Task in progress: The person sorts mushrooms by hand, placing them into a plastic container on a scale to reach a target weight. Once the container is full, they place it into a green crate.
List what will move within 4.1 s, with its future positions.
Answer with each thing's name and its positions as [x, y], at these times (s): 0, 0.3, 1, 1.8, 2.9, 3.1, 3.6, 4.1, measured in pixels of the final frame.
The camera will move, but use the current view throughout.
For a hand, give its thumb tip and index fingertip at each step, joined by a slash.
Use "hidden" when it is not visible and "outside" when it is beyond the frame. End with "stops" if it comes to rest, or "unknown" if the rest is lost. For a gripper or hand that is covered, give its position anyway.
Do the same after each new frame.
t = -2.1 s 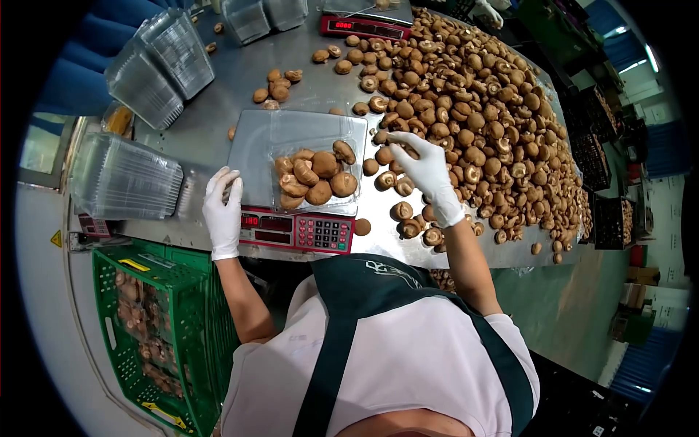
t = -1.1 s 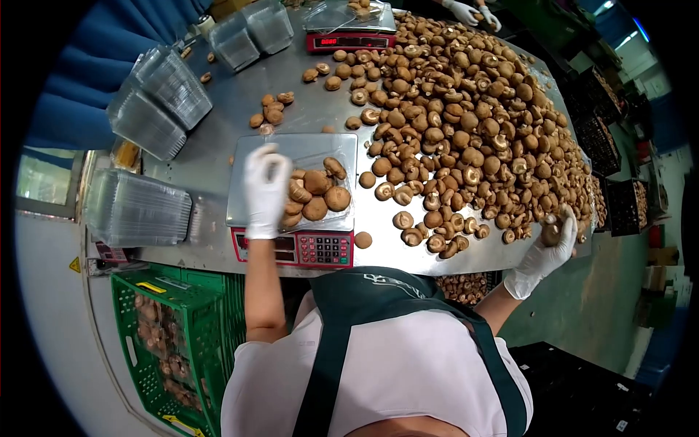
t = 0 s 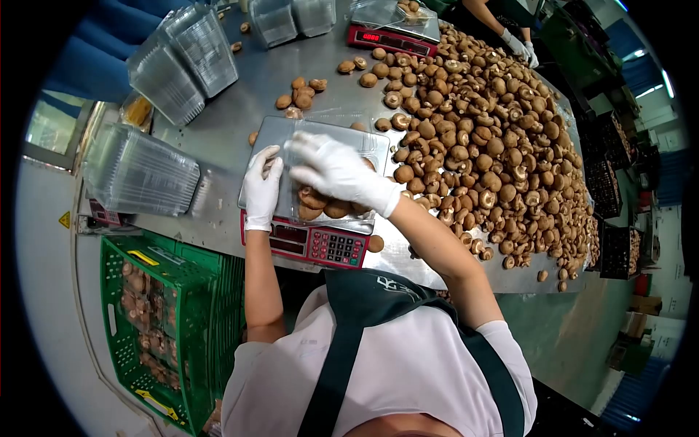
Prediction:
brown mushroom: [366, 189] [305, 169] [310, 168] [299, 176] hidden hidden hidden hidden
left hand: [279, 161]/[276, 149] [274, 157]/[275, 150] [286, 130]/[285, 125] [297, 181]/[302, 165] [283, 112]/[278, 111] [291, 103]/[289, 104] [286, 211]/[283, 201] [297, 227]/[295, 217]
right hand: [294, 174]/[295, 149] [308, 159]/[304, 126] [333, 170]/[333, 146] [343, 161]/[346, 144] [422, 186]/[421, 174] [420, 184]/[420, 171] [382, 207]/[383, 200] [380, 221]/[383, 215]

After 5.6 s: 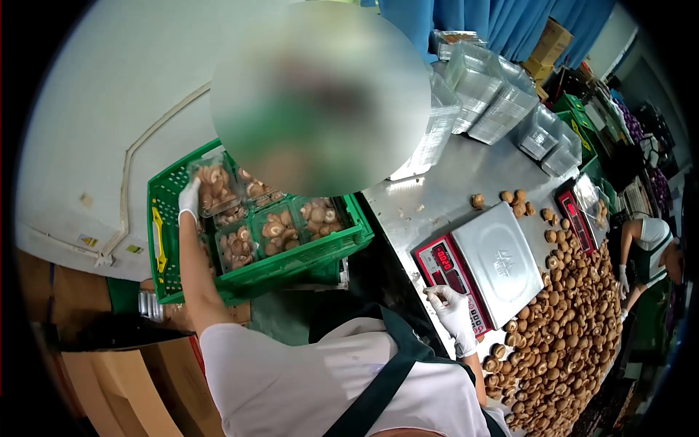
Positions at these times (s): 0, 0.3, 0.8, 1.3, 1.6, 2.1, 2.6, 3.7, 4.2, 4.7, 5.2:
clear plastic clamshell container: [216, 186] [256, 174] hidden hidden hidden hidden hidden hidden hidden hidden hidden
clear plastic clamshell container: hidden hidden hidden [400, 62] [478, 123] [503, 259] [496, 255] stops
handful of brown mushrooms: hidden hidden hidden hidden hidden [484, 388] [496, 408] [506, 408] [509, 413] [507, 402] [490, 382]
handful of brown mushrooms: hidden hidden hidden hidden hidden hidden [493, 356] [510, 368] [510, 365] stops
left hand: [197, 180]/[196, 182] [232, 159]/[214, 153] [429, 110]/[436, 92] [415, 83]/[405, 71] [502, 167]/[508, 163] [514, 303]/[526, 291] [481, 367]/[495, 365] [500, 384]/[513, 375] [498, 382]/[505, 374] [504, 377]/[515, 374] [520, 370]/[527, 362]
right hand: [429, 295]/[429, 291] [444, 307]/[445, 303] [439, 328]/[440, 327] [457, 356]/[454, 357] [484, 379]/[488, 379] [490, 396]/[498, 394] [516, 411]/[514, 403] [518, 418]/[520, 409] [523, 420]/[528, 410] [518, 407]/[519, 403] [504, 389]/[508, 383]

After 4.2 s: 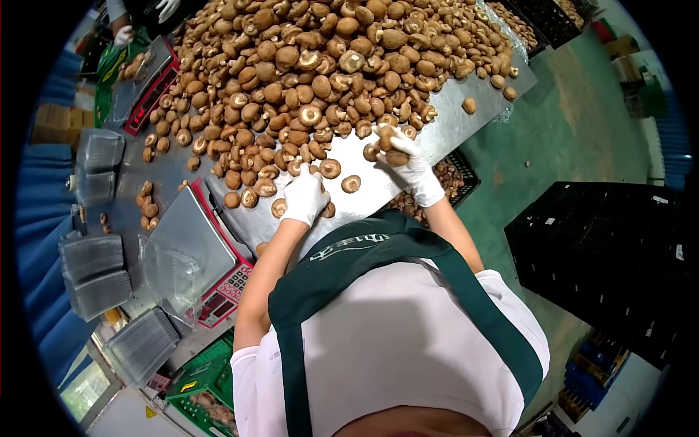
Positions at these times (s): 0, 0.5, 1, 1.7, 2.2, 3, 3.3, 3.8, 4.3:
handful of brown mushrooms: [391, 147] [372, 152] [331, 199] [204, 245] [182, 284] [182, 284] [182, 284] [182, 284] hidden
handful of brown mushrooms: [306, 173] [301, 168] [286, 194] [178, 277] [166, 287] [167, 291] [167, 291] [167, 291] hidden
handful of brown mushrooms: hidden hidden hidden hidden hidden [243, 200] [260, 185] [254, 233] [158, 307]
handful of brown mushrooms: hidden hidden hidden hidden hidden [297, 186] [299, 192] [265, 210] [157, 288]
left hand: [326, 195]/[316, 182] [319, 185]/[318, 162] [288, 193]/[282, 174] [175, 279]/[164, 261] [158, 284]/[148, 279] [257, 217]/[252, 197] [270, 194]/[261, 179] [230, 229]/[255, 210] [136, 310]/[144, 277]
right hand: [394, 140]/[381, 126] [366, 157]/[366, 146] [323, 207]/[318, 193] [193, 267]/[184, 247] [219, 219]/[213, 201] [297, 202]/[282, 193] [297, 203]/[290, 197] [254, 231]/[239, 206] [160, 310]/[139, 285]

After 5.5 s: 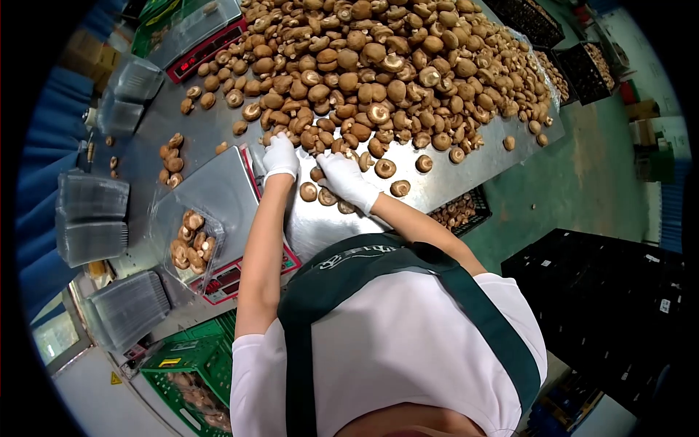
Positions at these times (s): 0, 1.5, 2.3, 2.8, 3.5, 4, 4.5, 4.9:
clear plastic clamshell container: [189, 238] [189, 238] [189, 238] [189, 238] [189, 238] [193, 241] [199, 239] [207, 240]
handful of brown mushrooms: hidden [300, 191] [320, 197] [238, 246] [188, 253] [188, 253] hidden hidden
handful of brown mushrooms: hidden [361, 131] [386, 168] [268, 206] [256, 210] [258, 211] hidden hidden
left hand: [289, 151]/[282, 140] [313, 214]/[306, 192] [327, 190]/[327, 167] [226, 240]/[218, 220] [142, 284]/[140, 275] [138, 241]/[141, 236] [187, 281]/[185, 274] [200, 283]/[198, 280]
right hand: [320, 180]/[322, 165] [364, 142]/[357, 132] [387, 153]/[375, 148] [254, 201]/[243, 190] [234, 203]/[232, 173] [246, 200]/[240, 178] [224, 234]/[230, 220] [239, 240]/[239, 234]

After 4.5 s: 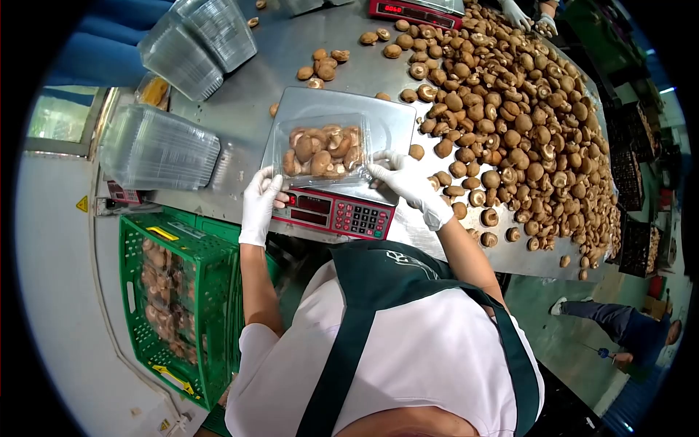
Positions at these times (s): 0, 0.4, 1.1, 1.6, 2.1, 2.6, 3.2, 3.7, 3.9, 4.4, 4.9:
clear plastic clamshell container: [322, 151] [332, 158] [330, 229] [201, 271] [141, 351] hidden hidden hidden hidden hidden hidden
clear plastic clamshell container: hidden hidden hidden hidden hidden hidden [134, 123] [266, 108] [338, 137] [356, 146] [356, 146]
handful of brown mushrooms: hidden hidden hidden hidden hidden hidden hidden hidden hidden [454, 183] [429, 194]
left hand: [280, 176]/[278, 168] [294, 190]/[291, 185] [271, 222]/[264, 202] [180, 295]/[189, 271] [132, 357]/[138, 353] unknown
right hand: [369, 168]/[373, 161] [379, 184]/[382, 179] [377, 215]/[372, 209] [295, 274]/[290, 266] [303, 257]/[300, 253] unknown

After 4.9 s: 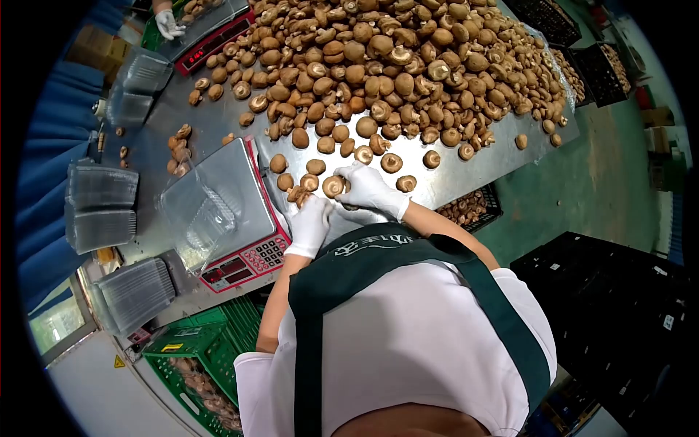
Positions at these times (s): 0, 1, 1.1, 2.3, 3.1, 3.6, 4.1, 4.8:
handful of brown mushrooms: [336, 186] [402, 169] [401, 169] hidden hidden hidden hidden hidden
handful of brown mushrooms: [300, 197] [316, 165] [314, 172] [183, 236] [198, 228] stops
handful of brown mushrooms: hidden hidden hidden hidden [349, 146] [371, 155] [331, 185] [346, 224]
brown mushroom: hidden hidden hidden [356, 181] [370, 174] [418, 155] [392, 131] [381, 204]
left hand: [329, 209]/[326, 205] [317, 168]/[314, 151] [325, 178]/[322, 160] [187, 229]/[175, 216] [360, 153]/[348, 122] [377, 162]/[376, 135] [319, 189]/[335, 168] [348, 196]/[361, 195]
right hand: [337, 197]/[338, 176] [407, 167]/[390, 149] [405, 164]/[389, 150] [406, 159]/[406, 149] [367, 185]/[367, 163] [419, 160]/[412, 147] [390, 139]/[392, 128] [368, 210]/[364, 196]

